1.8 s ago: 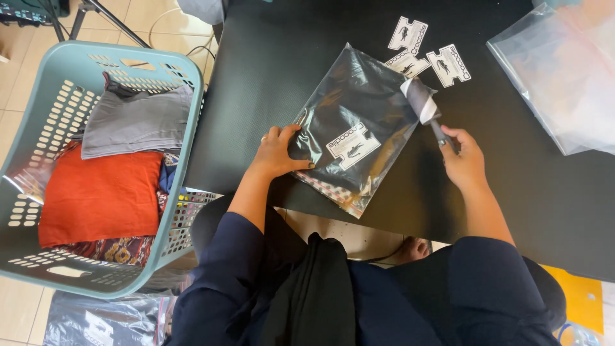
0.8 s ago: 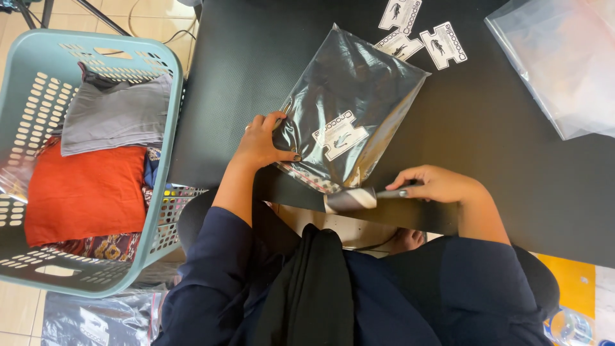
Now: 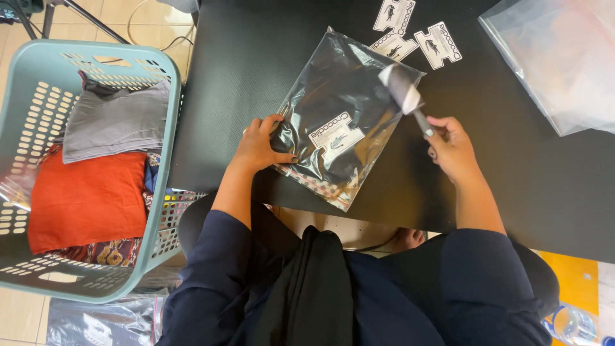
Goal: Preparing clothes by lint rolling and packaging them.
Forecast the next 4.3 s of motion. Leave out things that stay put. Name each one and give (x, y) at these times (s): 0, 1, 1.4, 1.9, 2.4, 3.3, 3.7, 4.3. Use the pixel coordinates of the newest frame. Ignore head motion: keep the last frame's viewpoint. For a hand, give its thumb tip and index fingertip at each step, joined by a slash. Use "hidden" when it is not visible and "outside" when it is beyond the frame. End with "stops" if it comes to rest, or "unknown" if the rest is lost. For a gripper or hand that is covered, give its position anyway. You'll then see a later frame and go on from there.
lint roller with gray handle: (410, 100) (364, 179) (389, 128) (426, 130) (464, 138) stops
black garment in clear plastic bag: (342, 117) (343, 119) (342, 119) (344, 118) (327, 128) outside outside outside
left hand: (294, 162)/(280, 121) (295, 162)/(281, 121) (294, 161)/(280, 121) (292, 144)/(274, 119) (298, 166)/(293, 148) outside outside (102, 237)/(83, 229)
right hand: (428, 137)/(426, 126) (403, 179)/(395, 175) (417, 154)/(413, 144) (462, 155)/(455, 144) (377, 180)/(385, 180) (112, 336)/(86, 318) (197, 246)/(183, 240) (347, 153)/(349, 132)

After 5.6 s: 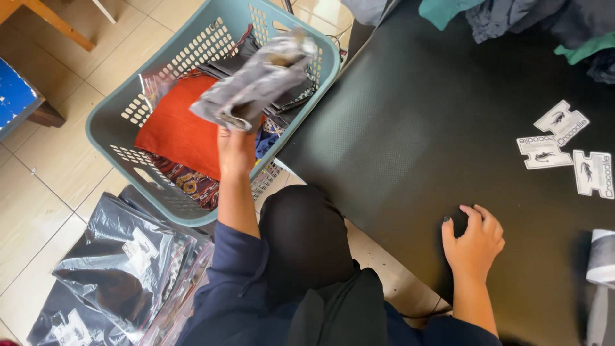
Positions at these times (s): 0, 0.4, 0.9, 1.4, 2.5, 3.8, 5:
lint roller with gray handle: (603, 279) (603, 279) (603, 279) (603, 279) (603, 279) (590, 259) (510, 238)
light gray trousers: (258, 79) (437, 232) (382, 162) (399, 171) (417, 172) (430, 176) (410, 198)
left hand: (238, 119)/(233, 99) (388, 234)/(412, 230) (330, 116)/(362, 112) (345, 129)/(345, 122) (387, 159)/(383, 119) (363, 173)/(350, 134) (362, 172)/(374, 148)
right hand: (450, 222)/(463, 210) (502, 243)/(562, 233) (422, 237)/(433, 214) (470, 203)/(510, 196) (513, 181)/(530, 168) (557, 273)/(562, 275) (468, 242)/(478, 248)

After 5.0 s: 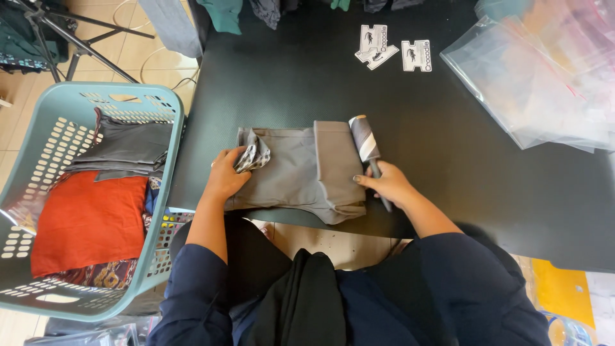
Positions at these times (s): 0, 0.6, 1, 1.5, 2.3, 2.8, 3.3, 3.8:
lint roller with gray handle: (369, 156) (395, 136) (472, 114) (568, 135) (497, 135) (495, 150) (529, 155) (544, 149)
light gray trousers: (300, 171) (307, 164) (327, 166) (334, 169) (331, 170) (326, 179) (323, 185) (341, 183)
left hand: (247, 173)/(246, 149) (237, 162)/(234, 145) (223, 162)/(224, 143) (201, 158)/(200, 144) (185, 155)/(185, 153) (152, 163)/(149, 157) (142, 169)/(140, 166) (147, 166)/(146, 162)
right hand: (357, 178)/(368, 177) (384, 164)/(393, 161) (443, 147)/(458, 144) (530, 147)/(535, 155) (490, 152)/(487, 149) (491, 169)/(497, 170) (518, 177)/(526, 171) (537, 170)/(556, 161)

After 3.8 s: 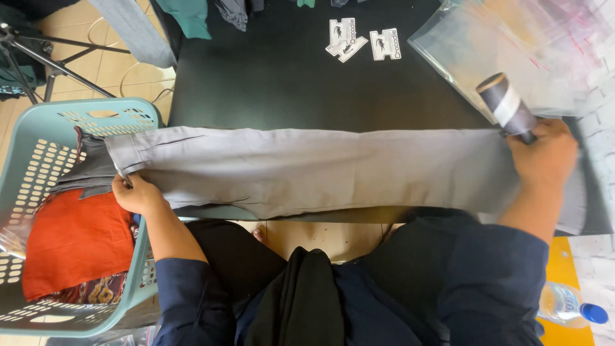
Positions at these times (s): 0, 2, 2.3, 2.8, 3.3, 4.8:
lint roller with gray handle: (514, 116) (576, 99) (493, 153) (483, 172) hidden (502, 117)
light gray trousers: (322, 171) (320, 113) (324, 120) (322, 123) (321, 142) (318, 149)
left hand: (129, 175)/(127, 170) (125, 77)/(124, 64) (150, 119)/(124, 113) (155, 132)/(146, 125) (119, 155)/(111, 151) (268, 178)/(267, 164)
right hand: (511, 137)/(527, 127) (582, 76)/(584, 71) (478, 177)/(487, 174) (482, 197)/(489, 199) unknown

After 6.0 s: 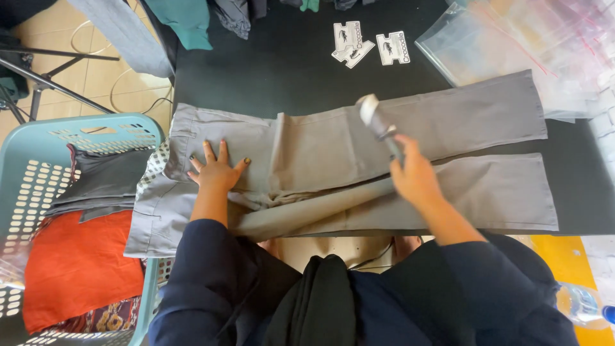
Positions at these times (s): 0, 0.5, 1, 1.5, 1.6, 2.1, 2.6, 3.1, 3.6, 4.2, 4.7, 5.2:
lint roller with gray handle: (384, 131) (435, 119) (347, 140) (309, 169) (318, 160) (346, 144) (463, 126) (417, 121) (329, 151) (322, 164) (387, 126) (470, 126)
left hand: (247, 161)/(224, 144) (228, 157)/(202, 149) (275, 163)/(256, 140) (271, 159)/(241, 136) (266, 155)/(240, 136) (265, 150)/(235, 136) (258, 149)/(233, 136) stops
right hand: (398, 164)/(400, 141) (426, 151)/(432, 144) (359, 171)/(359, 164) (337, 190)/(329, 179) (342, 186)/(336, 176) (365, 179)/(362, 162) (439, 153)/(450, 142) (408, 153)/(414, 142) (349, 180)/(346, 171) (346, 188)/(341, 179) (391, 166)/(394, 154) (451, 154)/(459, 144)

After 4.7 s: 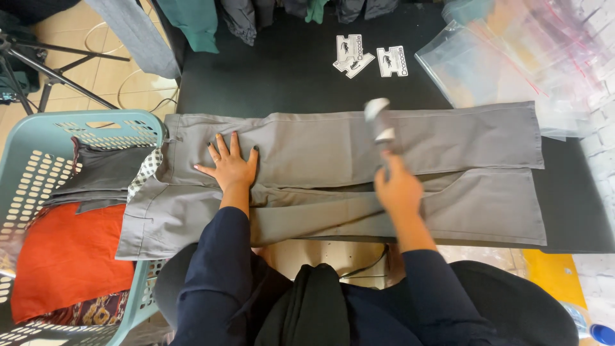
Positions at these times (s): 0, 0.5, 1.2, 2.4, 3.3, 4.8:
lint roller with gray handle: (382, 135) (463, 138) (454, 137) (436, 163) (472, 164) (445, 157)
left hand: (253, 150)/(233, 136) (253, 150)/(233, 137) (253, 150)/(233, 136) (254, 163)/(248, 155) (310, 226)/(299, 196) (309, 240)/(301, 194)
right hand: (385, 173)/(388, 162) (444, 165)/(453, 155) (435, 164)/(444, 154) (430, 198)/(435, 186) (452, 189)/(462, 179) (431, 182)/(439, 172)

